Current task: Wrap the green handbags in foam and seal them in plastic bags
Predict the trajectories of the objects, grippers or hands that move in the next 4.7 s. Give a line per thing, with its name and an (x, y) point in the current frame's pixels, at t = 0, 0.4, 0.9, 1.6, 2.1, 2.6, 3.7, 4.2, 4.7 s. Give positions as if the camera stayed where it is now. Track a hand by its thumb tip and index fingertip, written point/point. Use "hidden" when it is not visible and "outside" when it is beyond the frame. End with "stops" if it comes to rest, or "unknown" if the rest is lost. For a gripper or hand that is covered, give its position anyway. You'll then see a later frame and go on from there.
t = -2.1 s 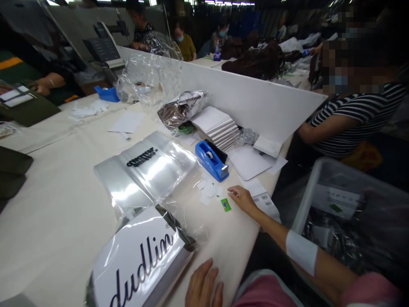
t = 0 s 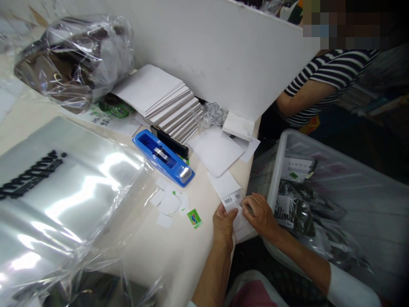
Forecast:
small barcode sticker: (237, 197) (238, 196) (237, 196) (236, 199) (237, 202) (236, 201) (236, 202) (241, 204) (233, 218)
left hand: (240, 210)/(234, 199) (240, 209)/(234, 199) (240, 209)/(234, 199) (240, 210)/(234, 199) (239, 210)/(234, 200) (240, 211)/(234, 200) (238, 210)/(232, 199) (238, 210)/(233, 200) (232, 247)/(212, 226)
right hand: (245, 205)/(244, 208) (245, 211)/(241, 211) (246, 208)/(244, 209) (244, 213)/(240, 212) (243, 209)/(241, 211) (242, 211)/(240, 212) (242, 211)/(240, 212) (247, 203)/(247, 205) (232, 227)/(231, 218)

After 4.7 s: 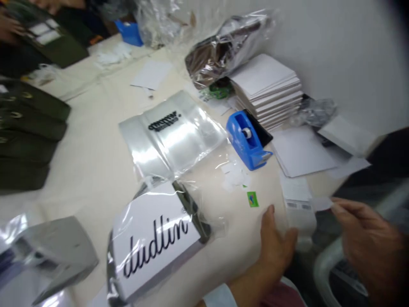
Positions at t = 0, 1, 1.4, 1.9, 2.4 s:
small barcode sticker: (321, 204) (182, 279) (181, 284) (175, 257) (172, 261)
left hand: (292, 233)/(272, 209) outside outside outside outside
right hand: (315, 211)/(312, 205) (179, 262)/(174, 268) (176, 269)/(172, 273) (180, 256)/(181, 258) (187, 292)/(170, 275)

